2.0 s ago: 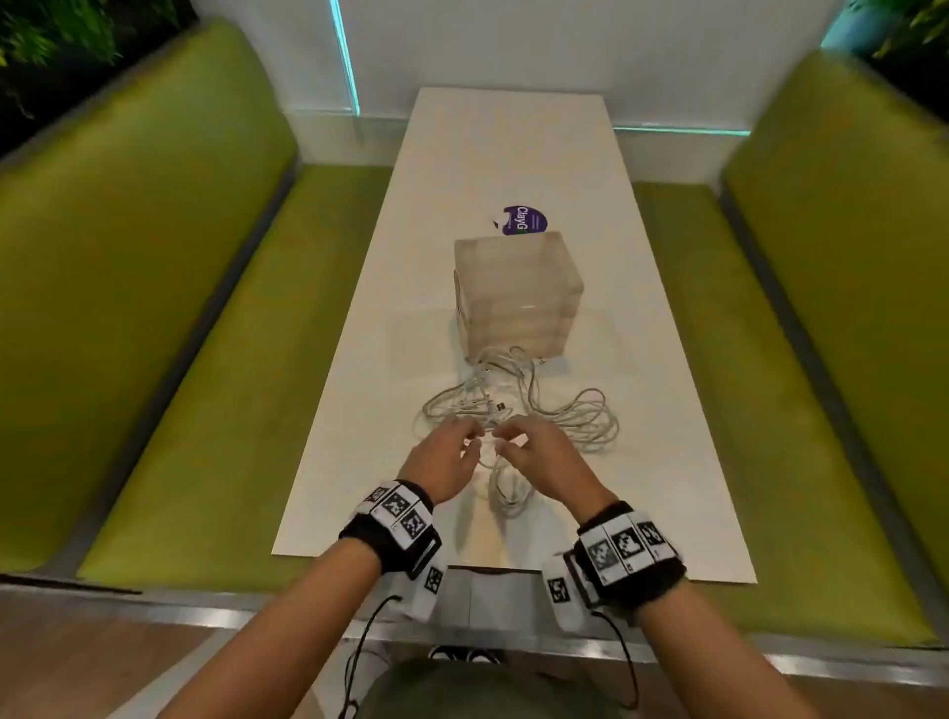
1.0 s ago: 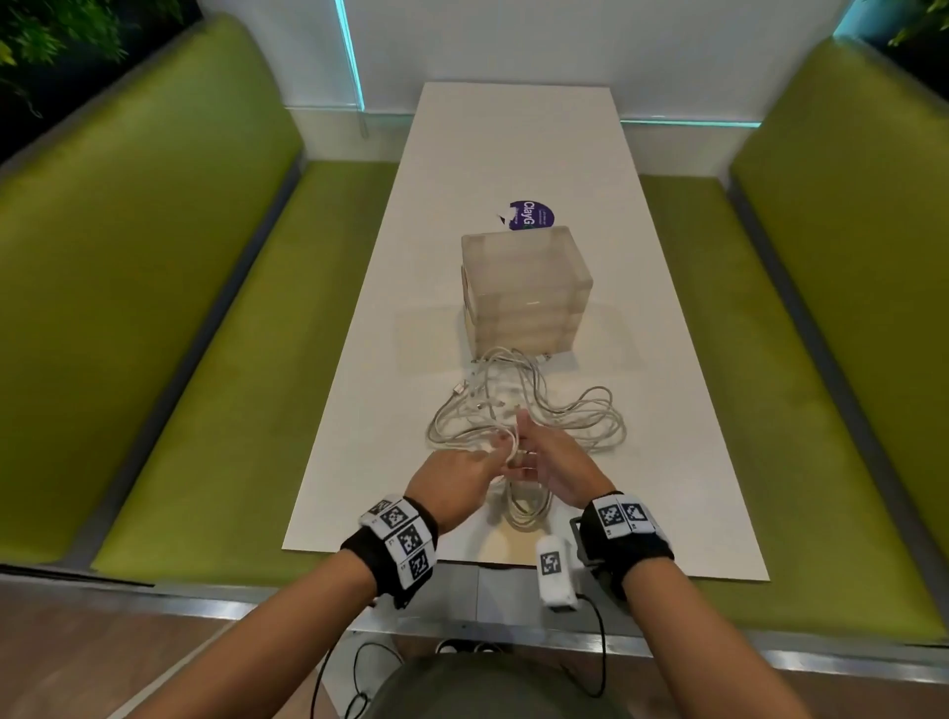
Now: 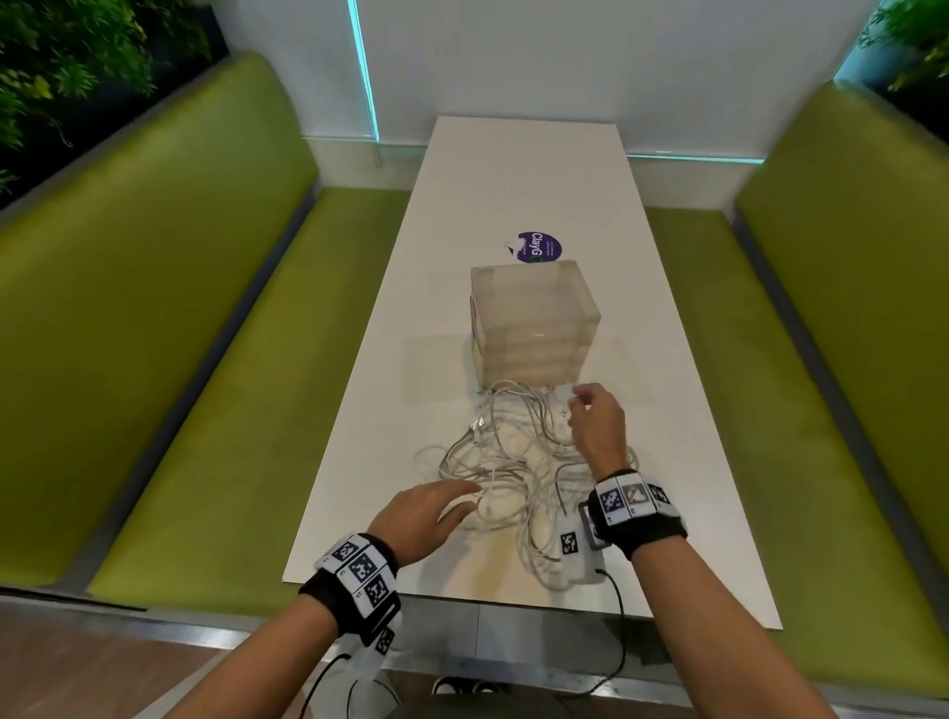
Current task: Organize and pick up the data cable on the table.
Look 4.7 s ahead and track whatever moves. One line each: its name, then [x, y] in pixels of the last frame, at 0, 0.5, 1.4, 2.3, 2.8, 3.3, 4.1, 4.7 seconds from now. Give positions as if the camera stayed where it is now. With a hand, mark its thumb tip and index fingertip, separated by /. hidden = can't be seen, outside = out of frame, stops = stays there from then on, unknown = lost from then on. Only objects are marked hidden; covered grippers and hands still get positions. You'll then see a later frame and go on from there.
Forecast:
tangled white data cables: [522, 463] [536, 461] [534, 458] [529, 451] [542, 449] [528, 455] [528, 458] [533, 466]
left hand: [472, 502]/[481, 486] [487, 427]/[487, 403] [406, 345]/[427, 361] [492, 457]/[509, 473] [428, 483]/[421, 482] [376, 390]/[384, 425] [470, 407]/[490, 419] [397, 357]/[423, 379]
right hand: [573, 398]/[570, 392] [562, 391]/[560, 387] [497, 488]/[496, 488] [535, 392]/[532, 413] [571, 398]/[568, 408] [531, 427]/[534, 440] [499, 446]/[502, 447] [537, 451]/[523, 437]

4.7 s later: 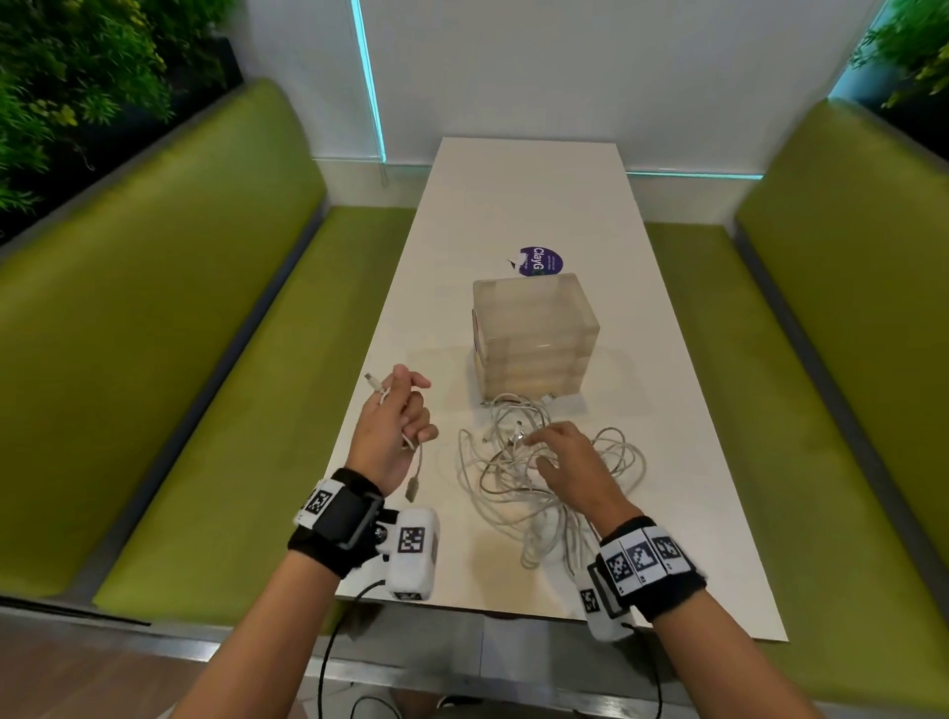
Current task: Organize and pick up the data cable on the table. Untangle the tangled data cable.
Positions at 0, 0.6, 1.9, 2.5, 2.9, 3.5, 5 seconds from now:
tangled white data cables: [534, 474] [547, 466] [532, 465] [544, 494] [548, 495] [540, 488] [542, 463]
left hand: [401, 367]/[425, 388] [439, 431]/[469, 469] [433, 461]/[450, 480] [482, 435]/[512, 450] [468, 425]/[491, 432] [476, 455]/[472, 471] [440, 403]/[463, 408]
right hand: [538, 460]/[524, 447] [466, 519]/[456, 495] [509, 470]/[513, 476] [533, 452]/[525, 451] [503, 487]/[495, 485] [512, 446]/[511, 463] [478, 506]/[479, 536]

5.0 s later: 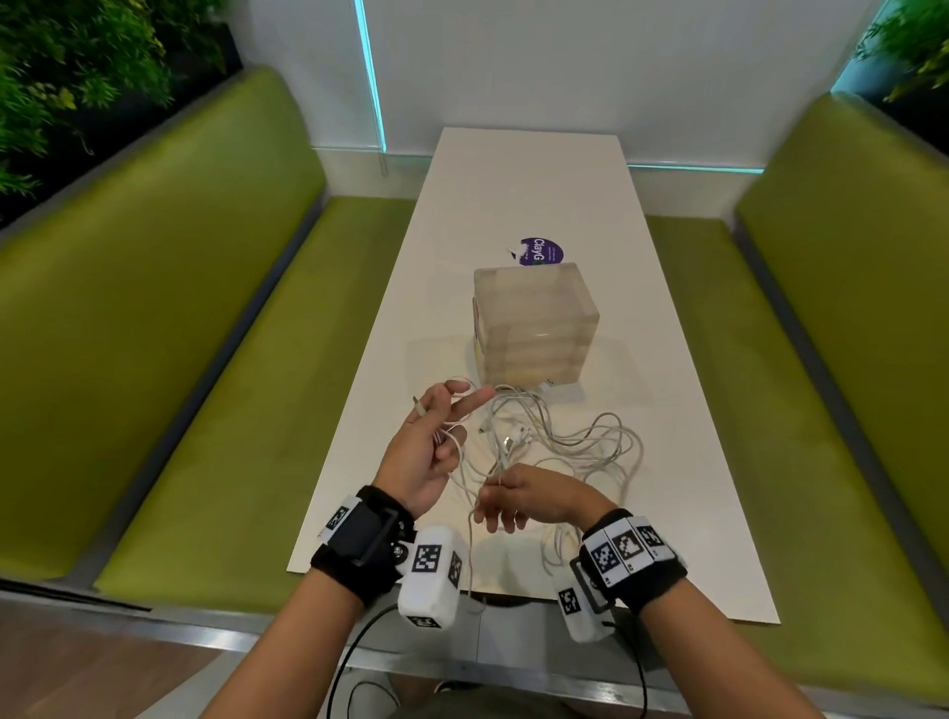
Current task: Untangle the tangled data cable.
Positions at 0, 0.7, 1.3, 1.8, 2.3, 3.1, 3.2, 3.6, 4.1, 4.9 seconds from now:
tangled white data cables: [541, 448] [542, 463] [541, 469] [536, 461] [534, 456] [532, 474] [535, 476] [532, 468] [540, 451] [550, 458]
left hand: [441, 387]/[464, 392] [469, 452]/[488, 468] [400, 404]/[421, 400] [429, 425]/[445, 430] [425, 418]/[464, 432] [416, 400]/[431, 412] [429, 398]/[441, 407] [422, 381]/[441, 401] [402, 401]/[419, 419] [465, 394]/[487, 408]
right hand: [478, 491]/[478, 519] [499, 474]/[485, 473] [502, 604]/[498, 611] [516, 446]/[520, 457] [516, 453]/[521, 449] [548, 383]/[537, 381] [549, 373]/[533, 379] [539, 435]/[515, 428] [493, 442]/[484, 443] [477, 408]/[484, 410]

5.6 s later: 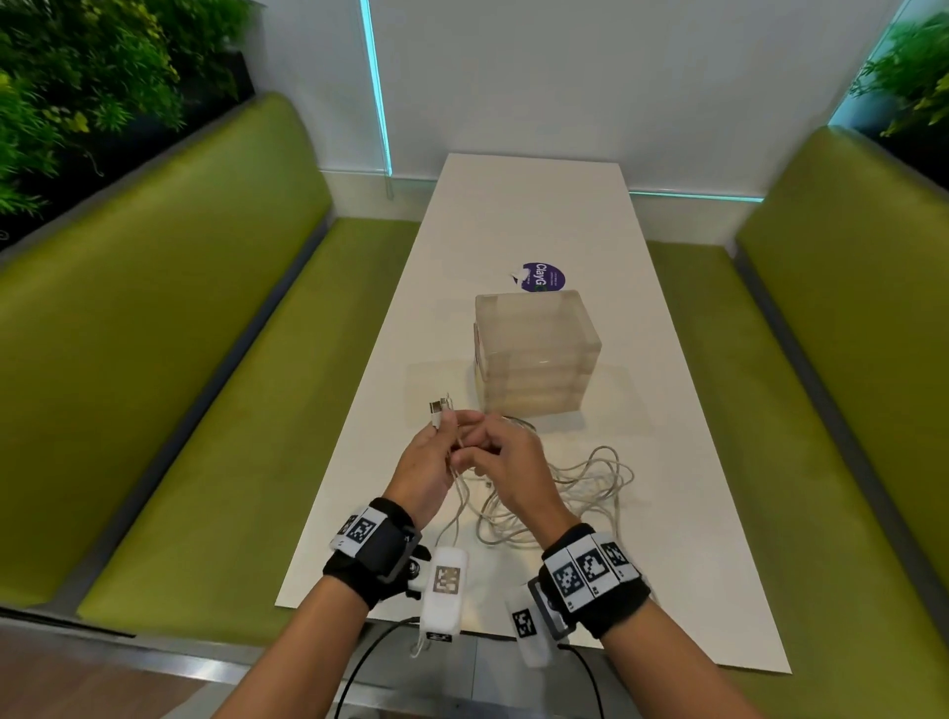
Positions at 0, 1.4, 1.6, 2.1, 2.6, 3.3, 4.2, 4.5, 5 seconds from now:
tangled white data cables: [546, 489] [521, 491] [526, 485] [521, 477] [521, 489] [502, 478] [501, 479] [501, 481] [500, 487]
left hand: [448, 409]/[484, 421] [437, 385]/[456, 403] [511, 487]/[506, 489] [522, 498]/[510, 504] [501, 438]/[507, 444] [476, 431]/[466, 447] [458, 413]/[451, 437] [478, 420]/[471, 432] [482, 414]/[483, 428]
right hand: [454, 457]/[461, 455] [548, 456]/[533, 459] [536, 415]/[525, 439] [534, 424]/[516, 432] [496, 471]/[464, 463] [528, 445]/[513, 445] [530, 433]/[526, 433] [527, 446]/[514, 444] [500, 448]/[504, 456]

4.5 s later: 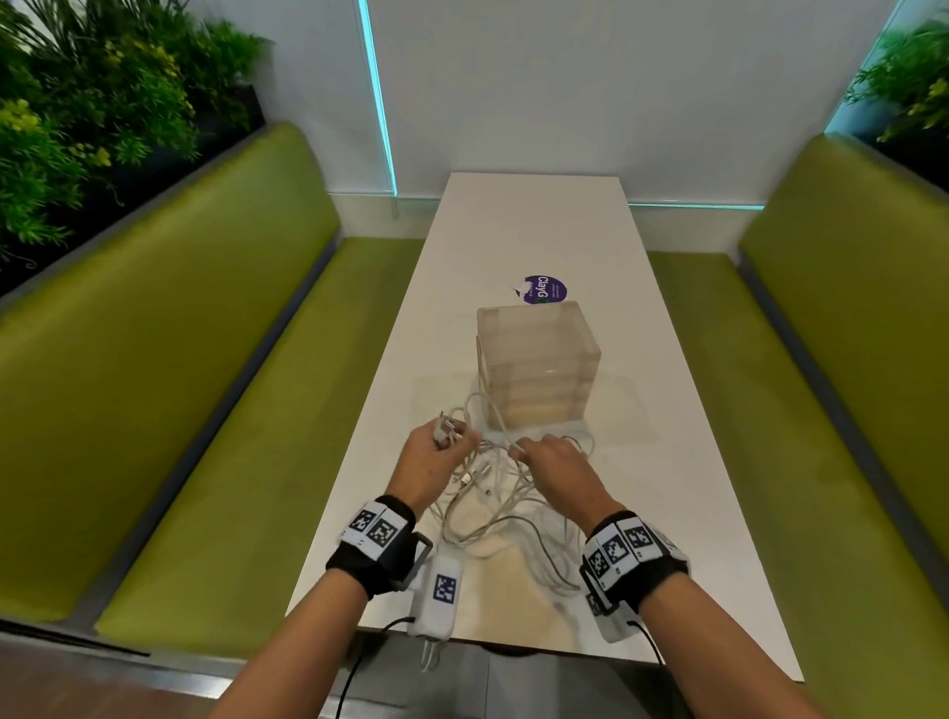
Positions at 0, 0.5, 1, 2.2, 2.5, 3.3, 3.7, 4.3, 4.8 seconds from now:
tangled white data cables: [504, 489] [504, 494] [508, 494] [501, 486] [503, 488] [513, 509] [518, 502] stops
left hand: [480, 428]/[473, 441] [483, 423]/[486, 437] [521, 457]/[511, 470] [482, 436]/[485, 441] [460, 424]/[470, 427] [496, 519]/[501, 512] [491, 507]/[500, 514] [481, 477]/[504, 472] [459, 487]/[486, 466]
right hand: [530, 454]/[517, 453] [503, 456]/[507, 464] [505, 454]/[499, 456] [489, 454]/[477, 448] [509, 447]/[517, 458] [508, 518]/[512, 518] [487, 520]/[496, 524] [482, 495]/[493, 508] [487, 520]/[496, 529]

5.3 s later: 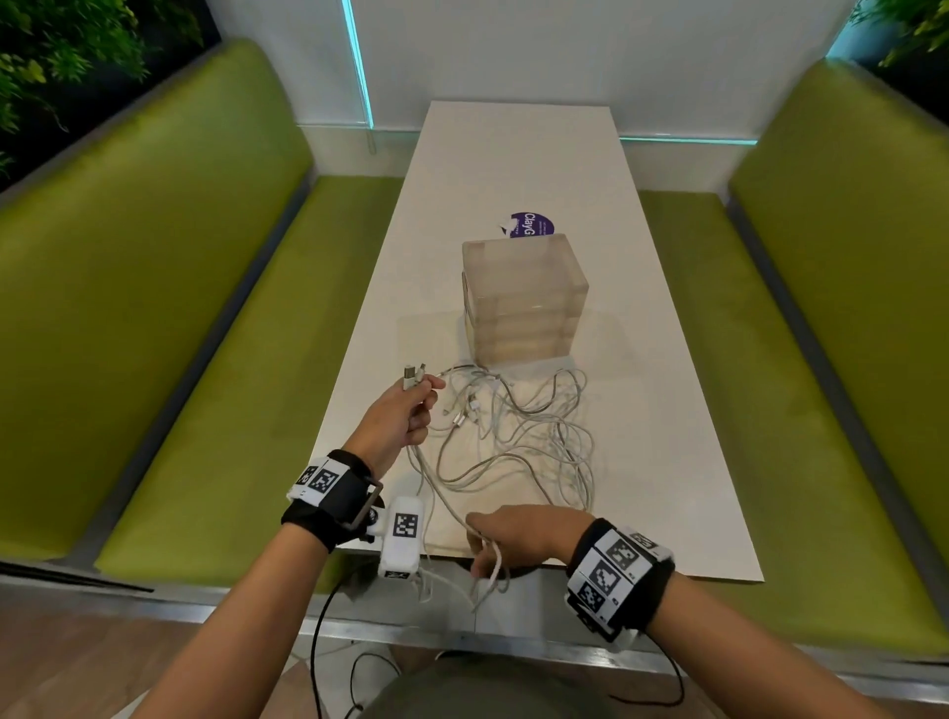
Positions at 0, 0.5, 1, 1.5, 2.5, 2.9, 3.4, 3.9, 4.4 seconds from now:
tangled white data cables: [513, 439] [515, 435] [513, 425] [518, 430] [525, 427] [521, 425] [488, 423] [502, 418] [495, 427]
left hand: [426, 385]/[442, 388] [425, 370]/[431, 391] [418, 384]/[416, 386] [397, 389]/[404, 391] [443, 389]/[459, 394] [435, 382]/[455, 387] [440, 390]/[451, 406] [426, 360]/[438, 370] [464, 375]/[468, 398]
right hand: [474, 572]/[483, 551] [500, 565]/[496, 545] [455, 496]/[461, 478] [439, 467]/[457, 454] [454, 421]/[459, 409] [443, 439]/[461, 436] [500, 379]/[503, 410] [469, 431]/[479, 455] [516, 376]/[523, 404]

